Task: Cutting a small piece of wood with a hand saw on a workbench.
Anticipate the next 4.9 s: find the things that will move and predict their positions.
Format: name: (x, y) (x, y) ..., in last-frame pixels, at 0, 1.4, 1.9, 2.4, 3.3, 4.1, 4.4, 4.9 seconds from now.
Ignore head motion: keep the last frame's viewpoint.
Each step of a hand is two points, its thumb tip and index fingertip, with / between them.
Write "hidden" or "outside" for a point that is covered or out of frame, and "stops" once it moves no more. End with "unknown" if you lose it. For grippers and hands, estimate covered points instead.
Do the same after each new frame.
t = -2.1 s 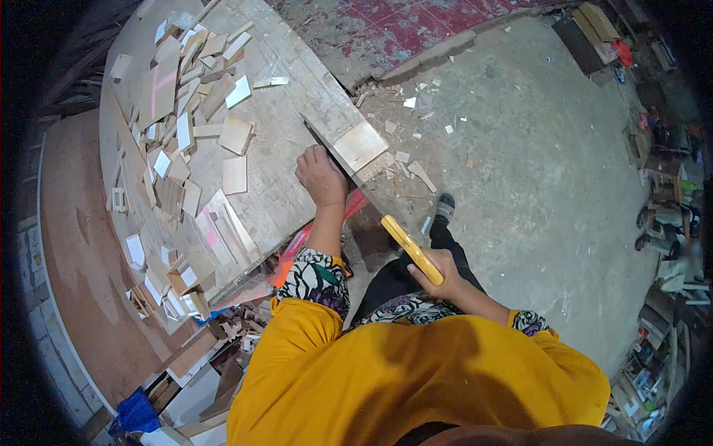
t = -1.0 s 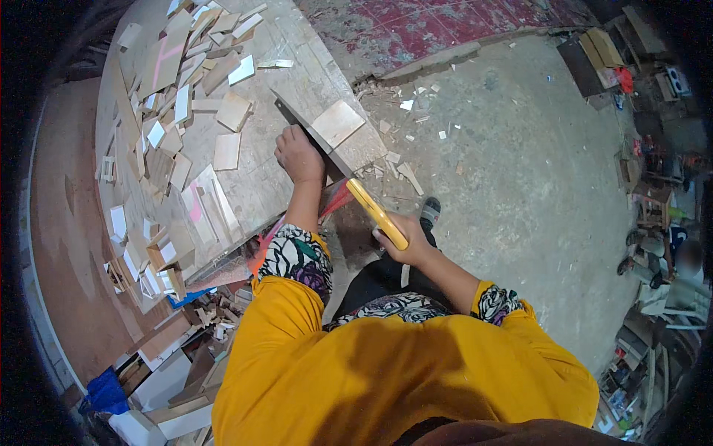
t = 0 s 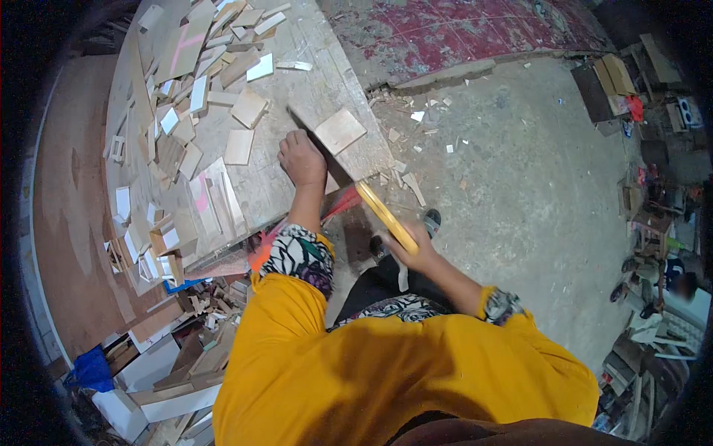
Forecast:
hand saw with yellow handle: (356, 184) (470, 141) (453, 148) (380, 160) (350, 189) (344, 200) (349, 212) (353, 219)
small pale wooden board: (335, 135) (325, 173) (322, 141) (328, 132) (327, 134) (332, 148) (331, 143) (333, 142)
left hand: (309, 140)/(304, 134) (316, 149)/(333, 128) (302, 160)/(303, 128) (323, 155)/(302, 133) (309, 161)/(301, 141) (303, 153)/(300, 144) (300, 149)/(297, 141) (302, 146)/(299, 136)
right hand: (384, 240)/(387, 232) (501, 191)/(500, 191) (477, 205)/(476, 203) (420, 226)/(425, 216) (380, 254)/(387, 244) (368, 258)/(372, 254) (374, 273)/(378, 269) (376, 286)/(386, 286)

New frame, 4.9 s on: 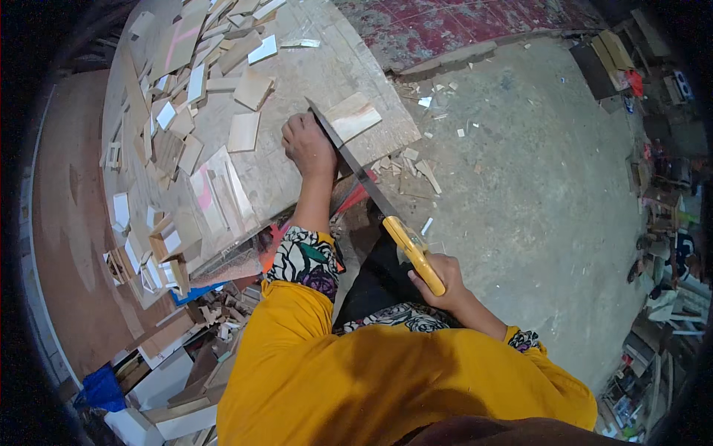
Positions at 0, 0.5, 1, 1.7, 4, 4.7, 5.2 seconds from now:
hand saw with yellow handle: (379, 201) (371, 196) (355, 180) (381, 213) (356, 176) (353, 182) (354, 194)
small pale wooden board: (349, 120) (356, 132) (348, 120) (346, 125) (346, 135) (338, 130) (337, 134)
left hand: (314, 127)/(310, 117) (322, 134)/(318, 122) (312, 129)/(309, 119) (311, 126)/(306, 118) (308, 142)/(304, 134) (301, 138)/(298, 131) (300, 139)/(296, 131)
right hand: (411, 274)/(422, 273) (396, 265)/(403, 260) (383, 248)/(390, 244) (411, 280)/(411, 269) (390, 248)/(390, 227) (392, 246)/(387, 231) (391, 256)/(382, 241)

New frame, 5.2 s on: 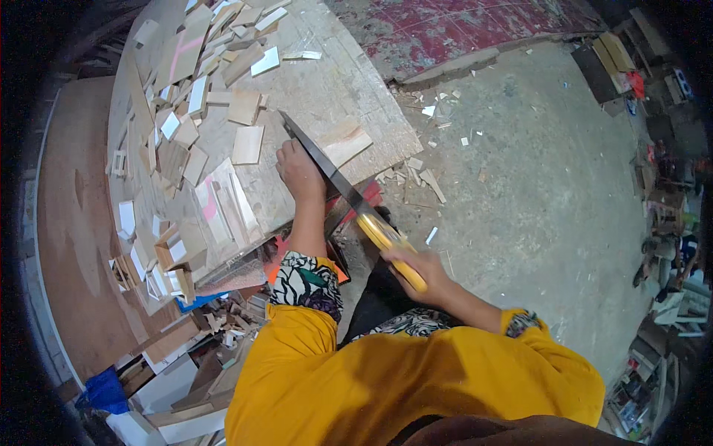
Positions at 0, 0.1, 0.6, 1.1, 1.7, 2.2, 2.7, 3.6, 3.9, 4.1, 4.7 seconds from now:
hand saw with yellow handle: (356, 205) (367, 212) (348, 183) (387, 217) (422, 182) (437, 159) (444, 141) (442, 110) (426, 94) (431, 113) (437, 120)
small pale wooden board: (340, 145) (341, 145) (343, 142) (350, 139) (411, 115) (417, 107) (417, 103) (420, 99) (417, 88) (423, 105) (423, 105)
left hand: (304, 150)/(300, 142) (305, 149)/(302, 142) (306, 147)/(304, 142) (316, 146)/(314, 140) (376, 111)/(374, 107) (389, 102)/(385, 97) (388, 100)/(384, 94) (390, 98)/(387, 92) (386, 92)/(385, 88) (391, 100)/(389, 93) (391, 103)/(389, 97)
right hand: (393, 267)/(384, 252) (396, 266)/(388, 251) (378, 234)/(370, 216) (422, 274)/(418, 258) (440, 253)/(440, 232) (451, 225)/(455, 202) (465, 204)/(467, 171) (468, 156)/(462, 122) (447, 135)/(444, 108) (448, 157)/(448, 128) (466, 182)/(464, 146)

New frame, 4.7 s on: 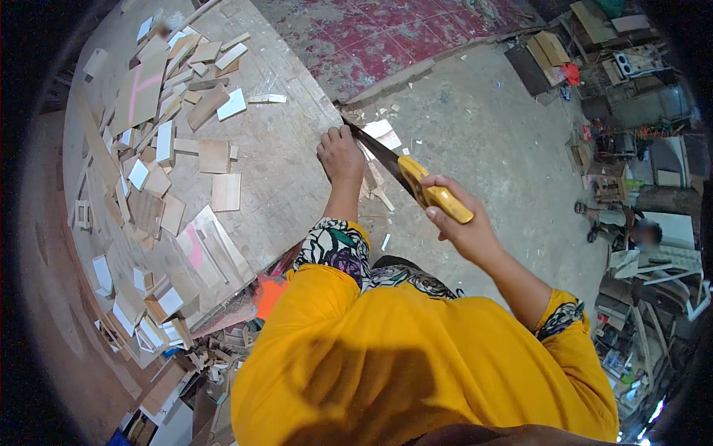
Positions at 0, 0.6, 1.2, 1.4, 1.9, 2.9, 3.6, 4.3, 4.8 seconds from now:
hand saw with yellow handle: (403, 169) (387, 152) (405, 164) (396, 171) (404, 154) (376, 168) (417, 177) (347, 212) (326, 211)
small pale wooden board: (377, 137) (375, 132) (374, 132) (375, 137) (380, 130) (368, 138) (389, 138) (309, 183) (299, 179)
left hand: (349, 138)/(346, 132) (347, 135)/(343, 130) (347, 133)/(344, 129) (347, 136)/(346, 130) (352, 133)/(349, 130) (337, 145)/(335, 138) (366, 149)/(358, 146) (291, 205)/(286, 205) (281, 203)/(272, 199)
right hand: (430, 215)/(426, 188) (406, 193)/(404, 169) (429, 206)/(425, 181) (423, 216)/(417, 188) (427, 193)/(421, 165) (393, 225)/(387, 198) (445, 241)/(439, 222) (389, 242)/(386, 216) (367, 248)/(367, 237)

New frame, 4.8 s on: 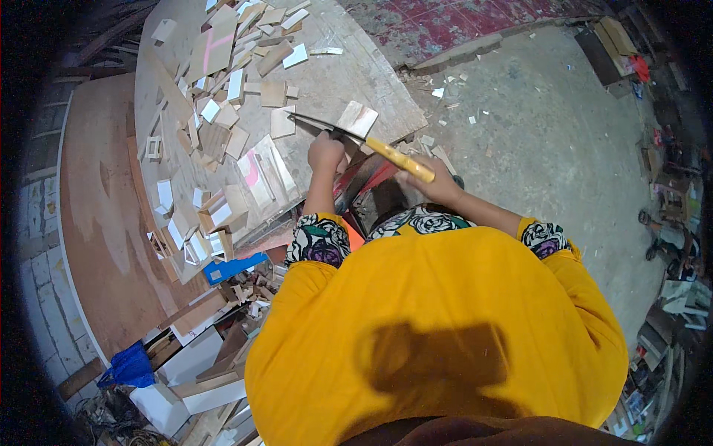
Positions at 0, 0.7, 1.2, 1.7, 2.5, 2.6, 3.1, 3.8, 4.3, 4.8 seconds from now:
hand saw with yellow handle: (368, 142) (360, 150) (357, 138) (370, 146) (366, 147) (364, 145) (348, 147) (385, 145) (393, 135) (378, 142)
left hand: (335, 141)/(329, 139) (329, 134)/(324, 132) (332, 131)/(328, 131) (332, 129)/(331, 126) (333, 138)/(329, 134) (331, 136)/(327, 132) (338, 137)/(331, 139) (355, 153)/(353, 152) (360, 154)/(358, 143) (358, 163)/(356, 158)
right hand: (402, 180)/(404, 171) (389, 185)/(393, 176) (380, 173)/(389, 163) (397, 183)/(404, 177) (393, 187)/(399, 178) (389, 182)/(397, 174) (373, 179)/(381, 169) (423, 182)/(431, 176) (430, 172)/(433, 163) (415, 176)/(422, 168)

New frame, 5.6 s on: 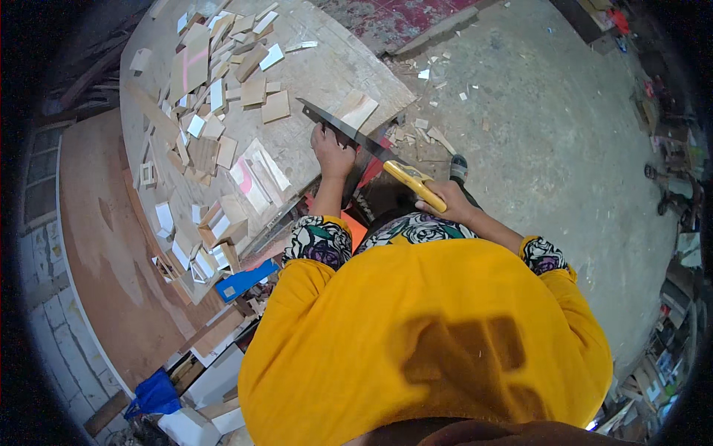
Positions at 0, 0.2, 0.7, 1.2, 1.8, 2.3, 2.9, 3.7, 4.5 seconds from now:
hand saw with yellow handle: (379, 154) (379, 159) (378, 159) (371, 156) (382, 168) (387, 168) (375, 159) (401, 143) (413, 140)
small pale wooden board: (352, 115) (351, 116) (351, 117) (362, 123) (355, 116) (359, 117) (363, 116) (390, 99) (396, 90)
left hand: (347, 143)/(331, 128) (342, 144)/(329, 129) (330, 130)/(322, 123) (337, 135)/(332, 130) (332, 130)/(327, 125) (331, 126)/(327, 122) (334, 125)/(330, 119) (361, 105)/(357, 97) (370, 91)/(366, 83)
right hand: (417, 206)/(427, 197) (418, 211)/(427, 202) (414, 207)/(421, 204) (400, 207)/(405, 202) (412, 220)/(416, 216) (418, 220)/(426, 218) (404, 209)/(409, 204) (422, 195)/(426, 176) (430, 187)/(427, 172)

